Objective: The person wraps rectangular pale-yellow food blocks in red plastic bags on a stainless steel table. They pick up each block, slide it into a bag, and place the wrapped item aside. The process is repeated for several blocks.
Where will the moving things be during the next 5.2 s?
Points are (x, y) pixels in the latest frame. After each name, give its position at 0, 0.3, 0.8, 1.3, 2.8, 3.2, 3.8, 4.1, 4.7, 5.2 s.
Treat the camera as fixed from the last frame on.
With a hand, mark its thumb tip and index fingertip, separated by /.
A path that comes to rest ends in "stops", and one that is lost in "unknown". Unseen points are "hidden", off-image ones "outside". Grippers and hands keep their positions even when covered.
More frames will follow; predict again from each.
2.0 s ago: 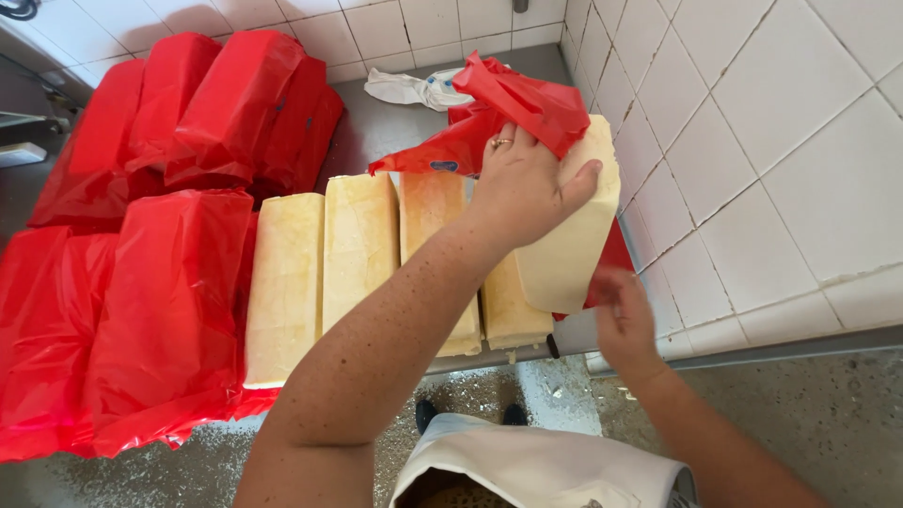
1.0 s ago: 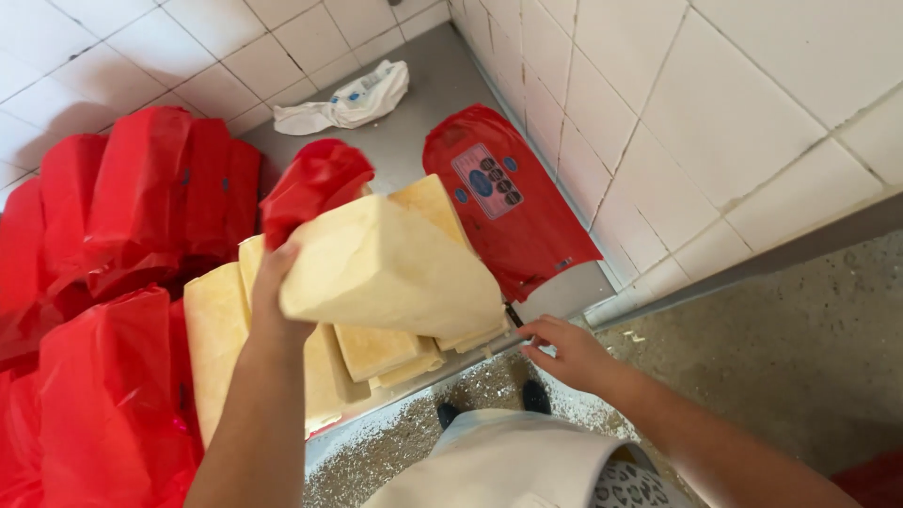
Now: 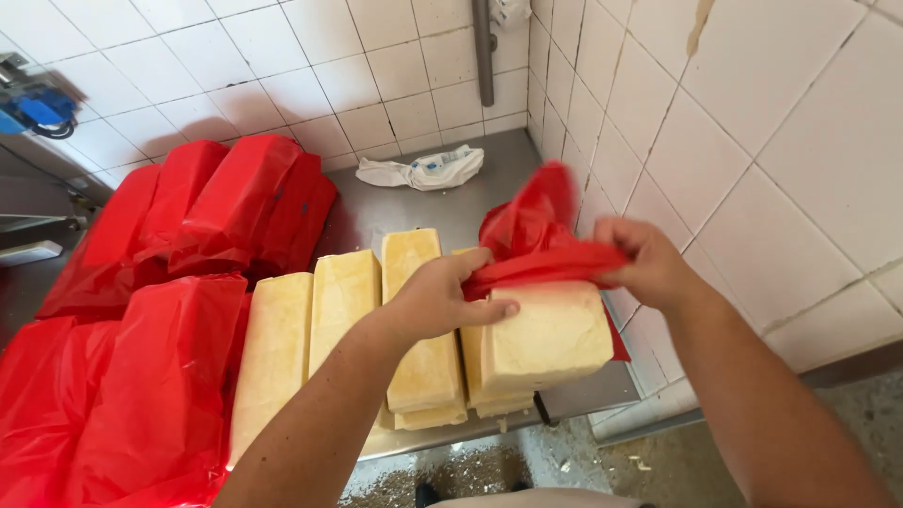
pale-yellow cheese block: (543, 339) (561, 337) (543, 351) (541, 347) hidden hidden hidden hidden hidden hidden
red plastic bag: (543, 240) (550, 265) (577, 281) (562, 230) (537, 278) (274, 321) outside (69, 418) stops
left hand: (503, 312)/(496, 284) (524, 369)/(509, 314) (493, 363)/(486, 368) (564, 305)/(496, 240) (486, 390)/(486, 296) (149, 487)/(154, 376) outside (28, 463)/(11, 412) (132, 485)/(133, 451) (370, 466)/(352, 427)
right hand: (582, 285)/(597, 260) (611, 356)/(595, 286) (584, 359)/(583, 343) (553, 274)/(582, 202) unknown

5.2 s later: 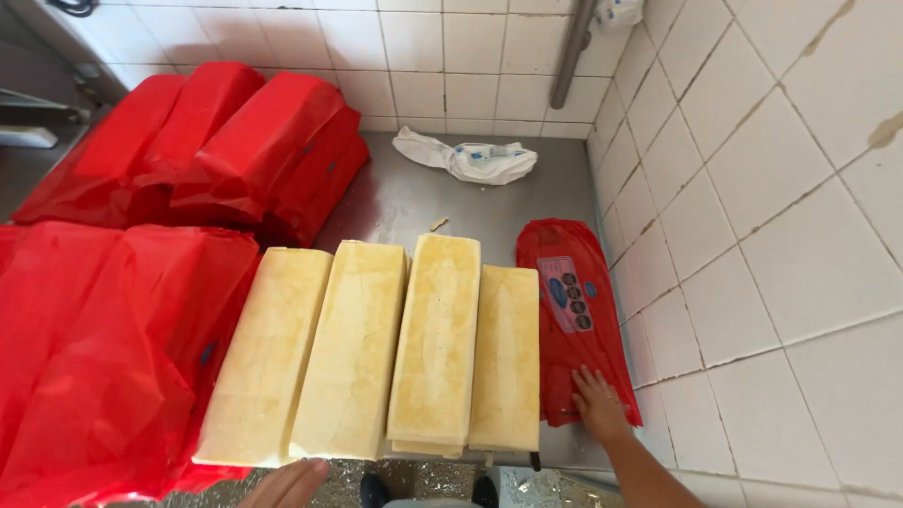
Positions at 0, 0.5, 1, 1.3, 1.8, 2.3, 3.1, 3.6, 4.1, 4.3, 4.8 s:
pale-yellow cheese block: (436, 339) (436, 339) (436, 339) (436, 339) (436, 339) (436, 339) (465, 383) (482, 297) (534, 316) (550, 317) (563, 322)
red plastic bag: (576, 317) (600, 325) outside outside outside outside (108, 484) (300, 300) (363, 311) (380, 309) (411, 279)
left hand: outside/(326, 464) (450, 502)/(450, 459) (587, 473)/(558, 406) (579, 493)/(589, 467) (557, 447)/(560, 430) (395, 487)/(404, 448) (434, 469)/(417, 374) (444, 213)/(435, 217) (533, 259)/(491, 237) (554, 262)/(506, 234) (573, 256)/(536, 225)
right hand: (569, 395)/(571, 370) (609, 410)/(614, 406) (597, 427)/(587, 424) (595, 489)/(612, 411) (697, 496)/(688, 485) (527, 378)/(506, 373) (497, 363)/(455, 372) (521, 369)/(543, 313) (554, 355)/(594, 298) (565, 361)/(607, 303) (617, 405)/(609, 426)

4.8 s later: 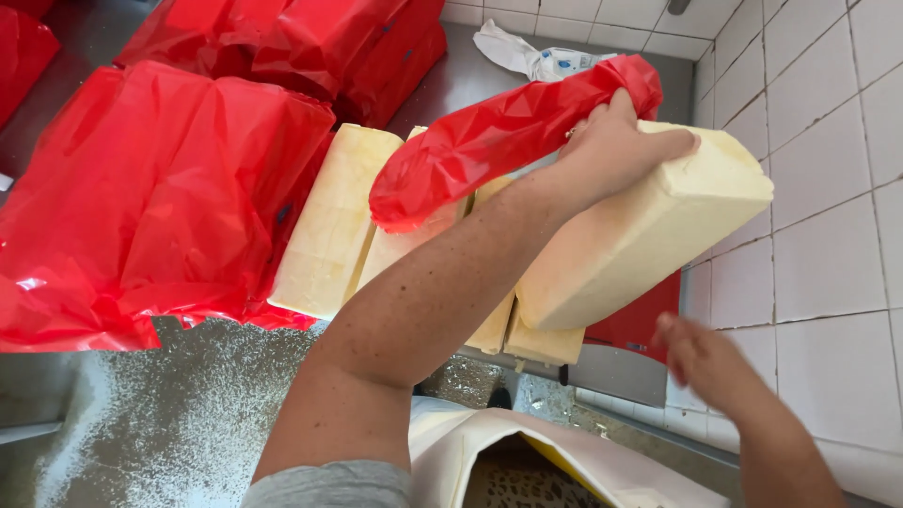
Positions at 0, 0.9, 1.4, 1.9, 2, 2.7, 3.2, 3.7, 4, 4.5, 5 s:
pale-yellow cheese block: (642, 229) (660, 243) (660, 241) (658, 243) (653, 245) (639, 263) (492, 237) (497, 249) (496, 250) stops
red plastic bag: (501, 138) (511, 159) (525, 161) (516, 156) (518, 159) (488, 185) (494, 124) (486, 134) (487, 135) (498, 142) (500, 145)
left hand: (688, 139)/(641, 113) (714, 156)/(651, 152) (725, 158)/(658, 155) (709, 153)/(655, 143) (704, 159)/(652, 146) (637, 173)/(625, 164) (448, 145)/(461, 152) (442, 166)/(450, 162) (440, 170)/(450, 163) (454, 171)/(465, 158) (458, 181)/(468, 165)
right hand: (675, 325)/(659, 345) (635, 324)/(659, 262) (639, 331)/(665, 269) (660, 330)/(648, 329) (662, 327)/(703, 292) (712, 293)/(713, 217) (617, 416)/(624, 441) (577, 304)/(576, 298) (571, 295)/(571, 293) (586, 314)/(581, 321) (567, 281)/(562, 243)

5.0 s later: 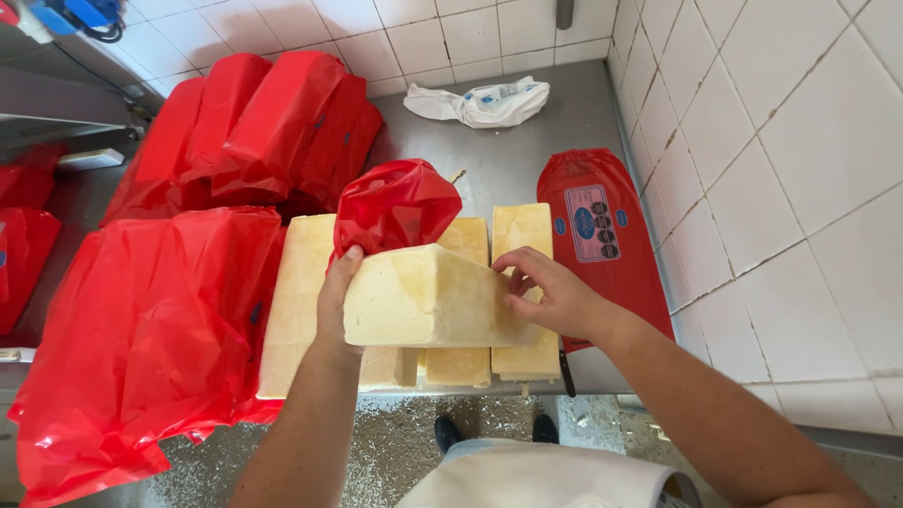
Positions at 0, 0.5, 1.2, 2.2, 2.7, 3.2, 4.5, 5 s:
pale-yellow cheese block: (437, 299) (443, 308) (447, 307) (483, 321) hidden hidden hidden hidden
red plastic bag: (395, 209) (388, 228) (390, 236) (513, 176) (517, 213) (500, 254) (457, 289) (396, 279)
left hand: (366, 250)/(376, 233) (372, 259)/(380, 242) (385, 258)/(391, 245) (423, 339)/(422, 268) (422, 340)/(415, 330) (454, 362)/(467, 315) (436, 372)/(452, 253) (378, 386)/(415, 271)
right hand: (507, 304)/(493, 270) (508, 284)/(491, 267) (521, 272)/(511, 278) (565, 349)/(552, 256) (552, 348)/(550, 334) (545, 344)/(534, 333) unknown

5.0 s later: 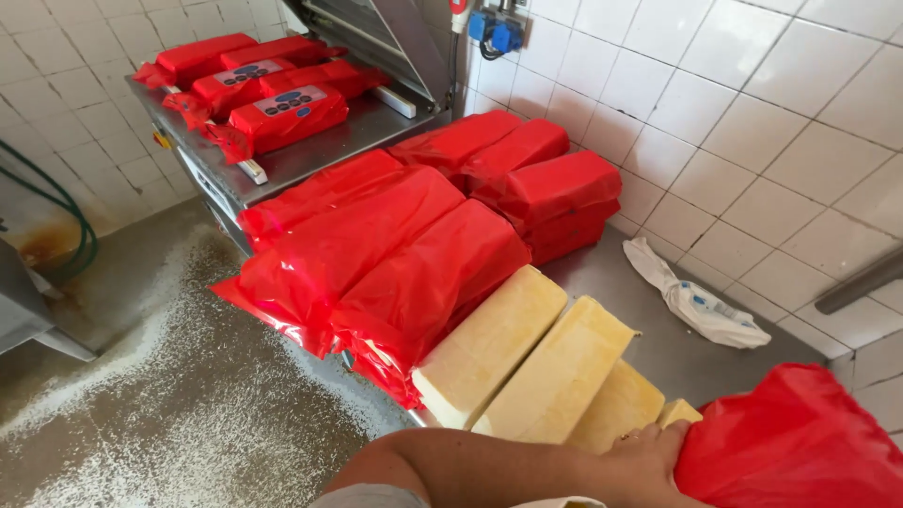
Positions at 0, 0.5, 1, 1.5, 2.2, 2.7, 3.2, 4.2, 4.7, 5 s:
red plastic bag: (790, 444) (404, 259) (225, 187) (337, 191) hidden hidden (318, 190) stops
red plastic bag: outside outside outside outside outside outside outside outside (490, 325) (422, 263)
left hand: outside/(695, 418) (342, 299)/(359, 234) (196, 151)/(239, 162) (303, 182)/(314, 166) (473, 414)/(492, 364) (450, 499)/(474, 436) outside outside (469, 494)/(454, 450) (436, 437)/(416, 377)

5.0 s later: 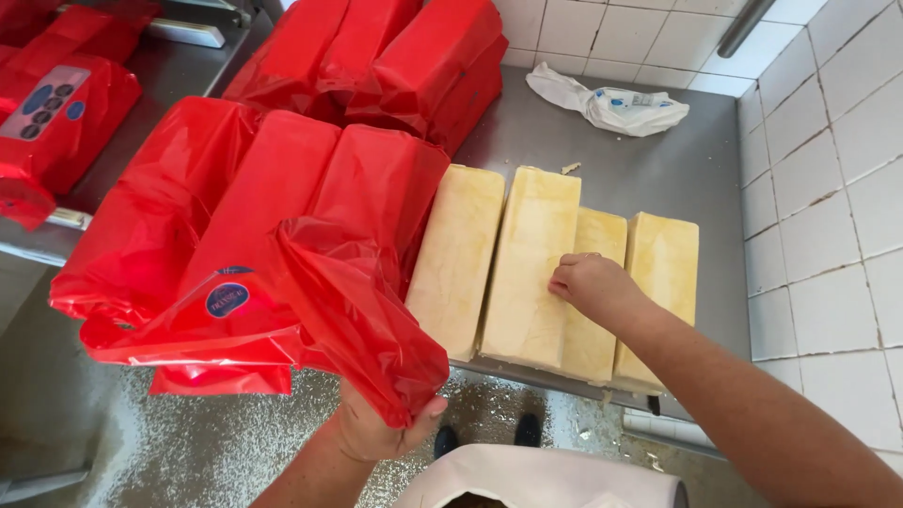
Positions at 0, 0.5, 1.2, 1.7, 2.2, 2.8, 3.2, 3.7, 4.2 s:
pale-yellow cheese block: (532, 265) (532, 265) (550, 288) (610, 207) (655, 207) (535, 234) (498, 247) (648, 272) (633, 254)
red plastic bag: (303, 310) (319, 296) (387, 292) (445, 154) (508, 139) (451, 163) (433, 174) (584, 146) (663, 180)
left hand: (441, 401)/(390, 364) (437, 360)/(430, 356) (528, 400)/(521, 353) (632, 145)/(623, 128) (735, 120)/(653, 97) (531, 196)/(526, 168) (465, 224)/(472, 192) (685, 276)/(676, 210) (659, 275)/(641, 214)
right hand: (551, 285)/(564, 292) (574, 313)/(576, 307) (569, 317)/(556, 326) (640, 417)/(635, 426) (653, 382)/(642, 377) (653, 489)/(643, 465) (678, 399)/(662, 384) (686, 164)/(689, 133) (719, 298)/(714, 221)

